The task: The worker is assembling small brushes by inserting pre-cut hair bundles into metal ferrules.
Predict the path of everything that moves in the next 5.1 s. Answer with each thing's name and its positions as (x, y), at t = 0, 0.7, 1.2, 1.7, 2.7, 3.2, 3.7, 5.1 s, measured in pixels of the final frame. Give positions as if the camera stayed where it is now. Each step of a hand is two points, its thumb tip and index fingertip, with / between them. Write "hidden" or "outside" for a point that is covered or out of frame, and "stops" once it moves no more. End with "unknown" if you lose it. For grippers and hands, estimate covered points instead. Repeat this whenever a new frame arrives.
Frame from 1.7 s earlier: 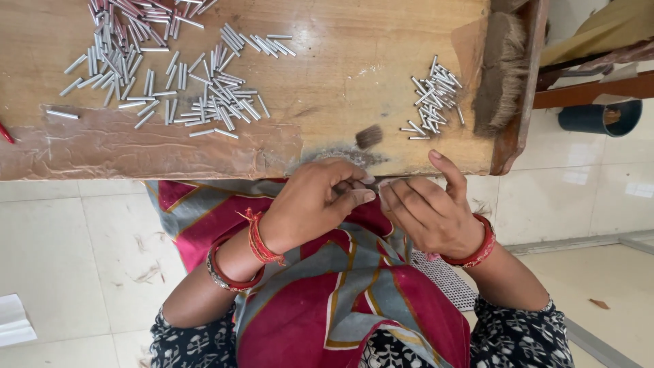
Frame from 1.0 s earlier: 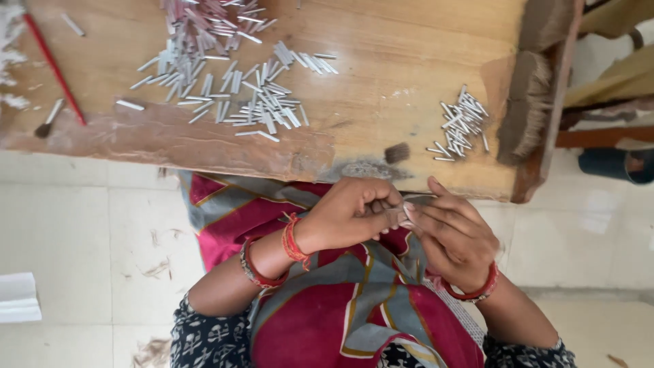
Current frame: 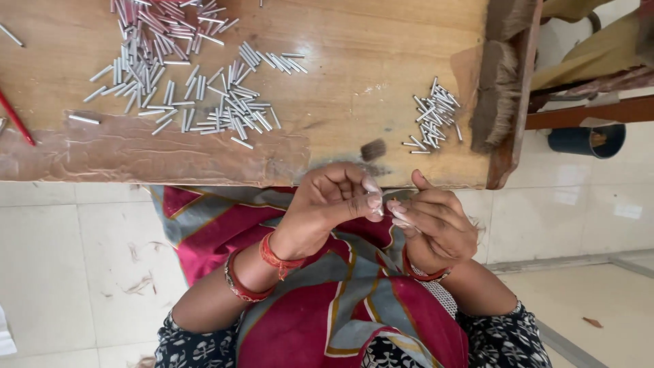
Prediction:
silver metal ferrule: (379, 211) (386, 214) (387, 198) (388, 203) (397, 186) hidden hidden hidden
left hand: (370, 202)/(372, 189) (374, 201)/(371, 196) (371, 192)/(368, 184) (374, 200)/(369, 188) (381, 188)/(380, 180) (373, 164)/(380, 157) (373, 165)/(380, 151) (364, 206)/(367, 198)
right hand: (399, 213)/(399, 205) (390, 216)/(394, 207) (399, 207)/(396, 192) (395, 216)/(399, 193) (407, 194)/(406, 183) (410, 190)/(386, 176) (389, 183)/(386, 177) (390, 210)/(386, 201)

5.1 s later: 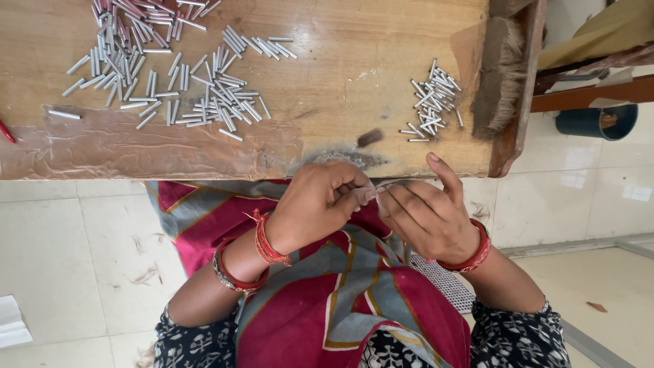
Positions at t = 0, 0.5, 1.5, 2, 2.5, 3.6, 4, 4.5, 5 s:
silver metal ferrule: (230, 135) (230, 135) (332, 182) (383, 206) (382, 191) (382, 197) (383, 201) (414, 154) hidden
left hand: (360, 197)/(362, 189) (372, 201)/(373, 202) (344, 186)/(353, 172) (371, 193)/(368, 186) (366, 183)/(360, 174) (368, 193)/(363, 186) (367, 198)/(362, 190) (378, 148)/(377, 140) (369, 148)/(376, 139)
right hand: (387, 201)/(382, 192) (386, 207)/(379, 193) (393, 198)/(387, 191) (393, 208)/(397, 198) (389, 196)/(386, 181) (394, 207)/(392, 188) (394, 208)/(386, 193) (423, 161)/(423, 151) (405, 175)/(385, 163)

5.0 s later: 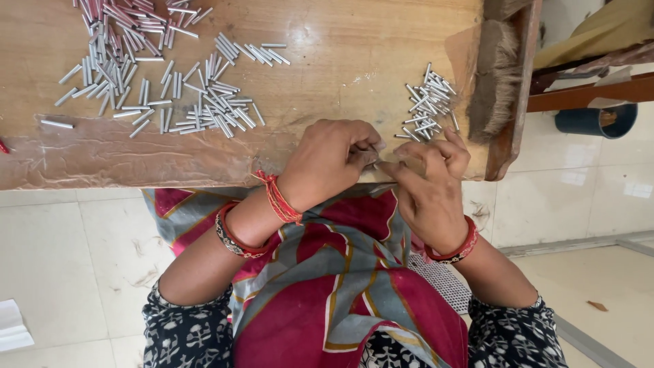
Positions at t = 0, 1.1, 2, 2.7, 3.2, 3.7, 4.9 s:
left hand: (367, 152)/(374, 144) (366, 140)/(360, 125) (361, 197)/(364, 188) (294, 153)/(294, 149) (282, 124)/(286, 110) (365, 194)/(365, 184) (363, 193)/(357, 183)
right hand: (403, 179)/(383, 167) (384, 185)/(377, 171) (382, 202)/(384, 188) (392, 198)/(386, 189) (392, 200)/(384, 190) (394, 209)/(394, 199) (377, 214)/(388, 179)

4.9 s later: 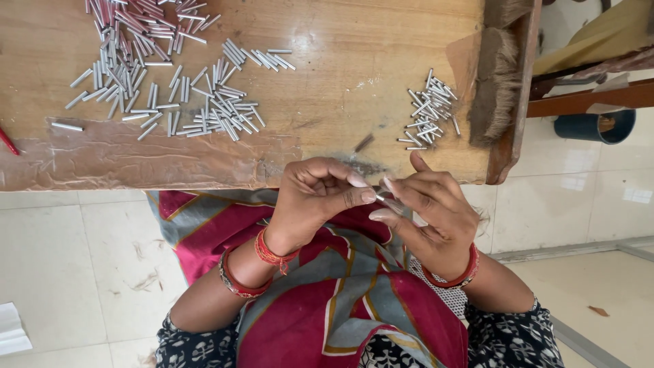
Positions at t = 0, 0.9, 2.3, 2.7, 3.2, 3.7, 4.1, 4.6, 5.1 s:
silver metal ferrule: (379, 197) (382, 203) (413, 145) hidden hidden hidden hidden hidden hidden
large brown hair bundle: (494, 110) (494, 110) (494, 110) (494, 110) (494, 110) (494, 110) (477, 106) (474, 112) (475, 122)
left hand: (365, 193)/(359, 184) (371, 198)/(366, 196) (348, 153)/(336, 125) (341, 189)/(359, 164) (416, 230)/(424, 215) (452, 99)/(467, 84) (462, 93)/(466, 72) (459, 95)/(466, 79) (461, 105)/(467, 90)
right hand: (379, 215)/(390, 180) (394, 211)/(385, 194) (428, 158)/(426, 142) (394, 144)/(397, 110) (492, 167)/(485, 151) (499, 147)/(513, 100) (480, 142)/(505, 71) (480, 148)/(502, 90) (480, 156)/(500, 97)

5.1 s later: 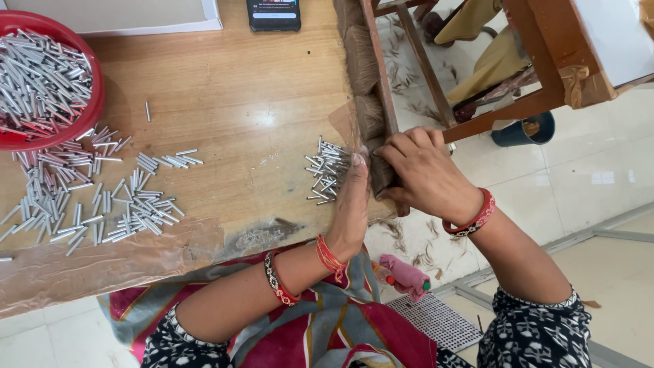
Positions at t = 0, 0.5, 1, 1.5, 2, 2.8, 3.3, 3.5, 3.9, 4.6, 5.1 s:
large brown hair bundle: (380, 171) (380, 172) (379, 172) (378, 176) (378, 182) (375, 178) (274, 182) (265, 188) stops
left hand: (354, 167)/(364, 149) (353, 160)/(365, 143) (353, 175)/(368, 158) (357, 191)/(368, 173) (337, 197)/(361, 186) (288, 235)/(296, 220) (275, 224)/(254, 218) (278, 220)/(259, 214) (274, 218)/(255, 214) (241, 178)/(250, 165) (244, 194)/(252, 168)
right hand: (386, 200)/(380, 154) (388, 196)/(375, 148) (395, 187)/(375, 152) (396, 193)/(380, 166) (392, 199)/(382, 177) (379, 198)/(369, 173) (278, 199)/(285, 180) (269, 203)/(288, 176) (265, 175)/(297, 168) (300, 196)/(300, 201) (292, 230)/(289, 221)

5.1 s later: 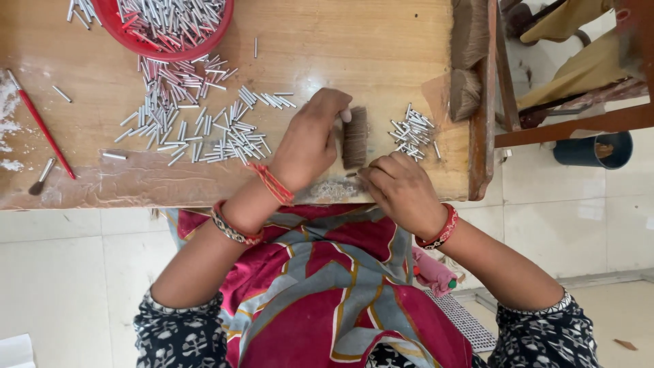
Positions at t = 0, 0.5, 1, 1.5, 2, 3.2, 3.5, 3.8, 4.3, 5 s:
large brown hair bundle: (355, 137) (354, 144) (367, 157) (368, 151) (370, 153) (370, 155) (371, 150) (370, 158) (365, 125) (365, 125)
small brown hair bundle: hidden hidden hidden hidden hidden hidden (404, 164) (413, 192) (380, 195) (366, 173)
left hand: (328, 136)/(347, 110) (345, 173)/(332, 132) (350, 174)/(339, 129) (348, 175)/(339, 123) (345, 190)/(343, 138) (364, 177)/(373, 151) (367, 179)/(371, 151) (365, 197)/(379, 137) (362, 161)/(352, 112) (356, 182)/(347, 131)
right hand: (364, 184)/(364, 174) (368, 178)/(348, 107) (370, 192)/(359, 134) (409, 183)/(393, 125) (374, 191)/(407, 121) (379, 186)/(379, 159) (402, 184)/(403, 155) (417, 205)/(416, 177) (384, 210)/(379, 182) (416, 191)/(402, 130)

